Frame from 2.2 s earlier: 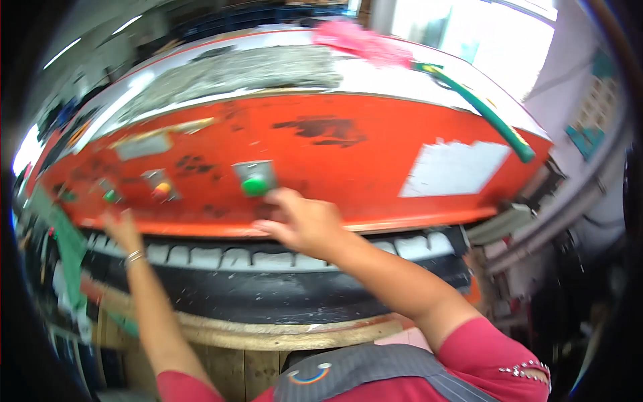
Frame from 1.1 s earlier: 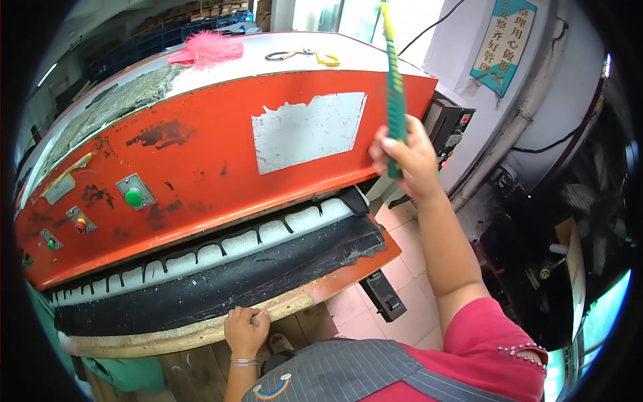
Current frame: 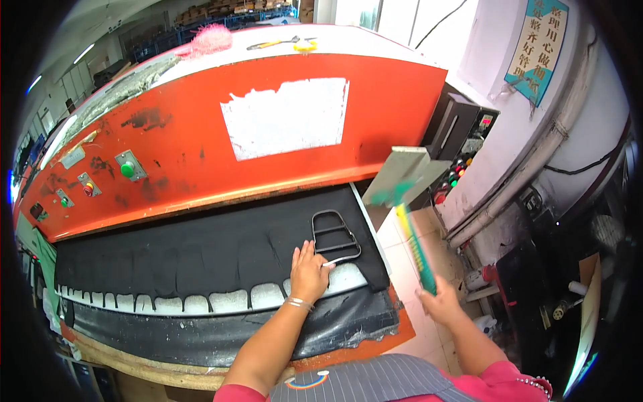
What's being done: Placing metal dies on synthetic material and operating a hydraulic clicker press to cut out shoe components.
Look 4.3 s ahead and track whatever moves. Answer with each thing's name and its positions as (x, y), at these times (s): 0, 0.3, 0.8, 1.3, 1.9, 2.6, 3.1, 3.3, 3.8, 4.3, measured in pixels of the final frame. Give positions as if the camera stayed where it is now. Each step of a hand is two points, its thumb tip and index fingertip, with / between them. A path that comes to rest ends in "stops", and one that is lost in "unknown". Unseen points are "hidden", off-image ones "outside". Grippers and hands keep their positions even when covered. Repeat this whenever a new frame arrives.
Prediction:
green-handled hammer: (412, 239) (391, 251) (351, 221) (334, 45) (317, 33) stops
metal cutting die: (335, 236) (336, 234) (334, 236) (340, 240) (341, 238) (300, 333) (305, 325) stops
stack of black cut pieces: hidden hidden hidden hidden hidden (222, 342) (239, 341) (297, 325) (269, 287) (285, 250)
left hand: (333, 267)/(325, 264) (334, 263)/(327, 260) (334, 266)/(326, 263) (336, 273)/(316, 247) (325, 265)/(303, 237) (205, 335)/(208, 330) (225, 337)/(222, 323) (288, 323)/(288, 306) (259, 278)/(233, 254) (275, 252)/(274, 253)
right hand: (418, 294)/(424, 287) (408, 295)/(416, 287) (383, 267)/(390, 263) (365, 45)/(347, 58) (331, 229)/(338, 226) (291, 341)/(287, 323) (326, 242)/(333, 233) (346, 259)/(351, 252) (305, 238)/(308, 232) (307, 201)/(289, 224)

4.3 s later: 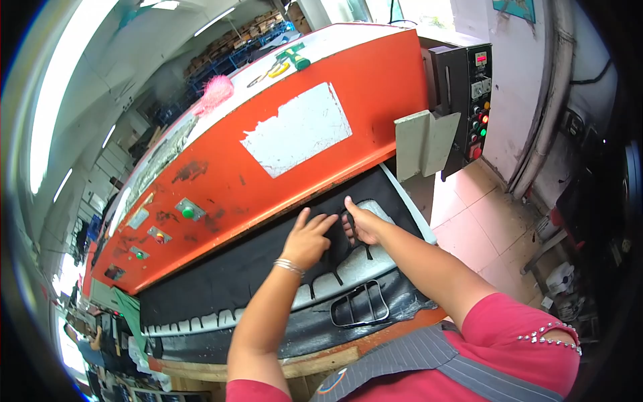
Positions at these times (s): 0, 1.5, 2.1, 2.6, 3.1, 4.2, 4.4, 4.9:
stack of black cut pieces: (330, 244) (242, 257) (274, 271) (236, 298) (218, 286) (259, 318) (216, 321) (205, 302)
black synthetic sheet: (251, 271) (251, 271) (251, 271) (214, 271) (199, 285) (206, 287) (212, 283) (212, 283)
left hand: (322, 248)/(322, 249) (239, 256)/(231, 235) (270, 269)/(272, 266) (227, 307)/(231, 305) (209, 285)/(215, 279) (257, 326)/(255, 317) (216, 328)/(211, 321) (199, 304)/(203, 289)
right hand: (342, 200)/(334, 223) (307, 238)/(312, 222) (288, 229)/(290, 243) (257, 260)/(273, 247) (255, 273)/(268, 265) (271, 268)/(280, 262) (267, 260)/(280, 247) (237, 263)/(248, 269)

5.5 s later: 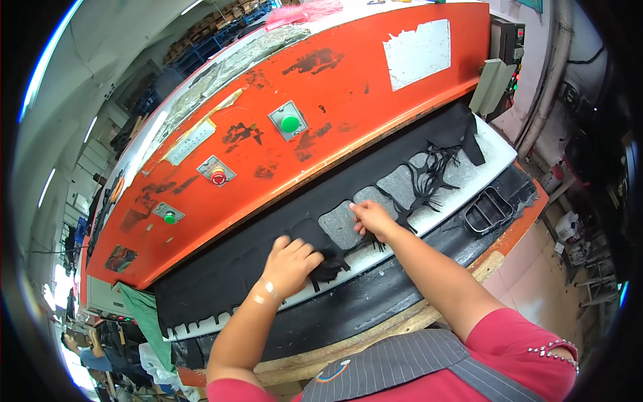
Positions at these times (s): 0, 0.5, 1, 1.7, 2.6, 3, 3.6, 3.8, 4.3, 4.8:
stack of black cut pieces: (321, 263) (268, 281) (318, 246) (246, 281) (228, 310) (227, 300) (190, 304) (180, 313) (207, 308) (225, 295)
black synthetic sheet: (306, 221) (266, 243) (266, 243) (266, 243) (266, 243) (266, 243) (242, 258) (221, 270) stops
left hand: (307, 266)/(316, 263) (272, 285)/(263, 265) (320, 248)/(309, 231) (241, 294)/(238, 277) (224, 319)/(220, 297) (223, 304)/(224, 284) (193, 314)/(186, 293) (185, 323)/(175, 300) (196, 305)/(203, 299) (215, 290)/(227, 288)
right hand: (349, 203)/(353, 211) (301, 234)/(308, 230) (317, 213)/(309, 225) (277, 238)/(293, 240) (254, 257)/(271, 234) (257, 266)/(264, 255) (253, 262)/(264, 252) (243, 261)/(250, 243) (239, 273)/(252, 265) (231, 246)/(232, 254)

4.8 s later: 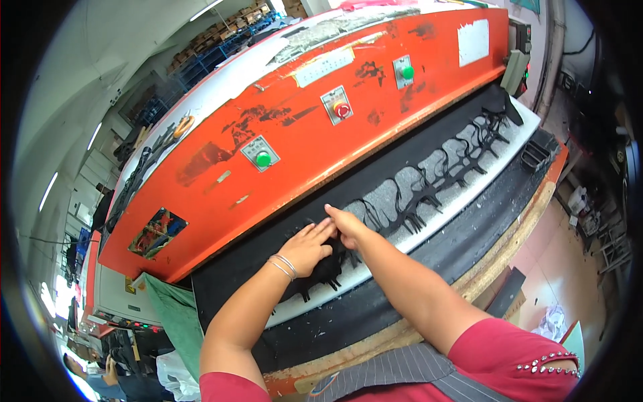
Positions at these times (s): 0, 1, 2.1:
stack of black cut pieces: (323, 263) (274, 320) (271, 365)
left hand: (310, 259)/(327, 254) (280, 333)/(269, 305) (268, 363)/(265, 352)
right hand: (325, 205)/(321, 218) (305, 262)/(314, 248) (293, 269)/(307, 253)

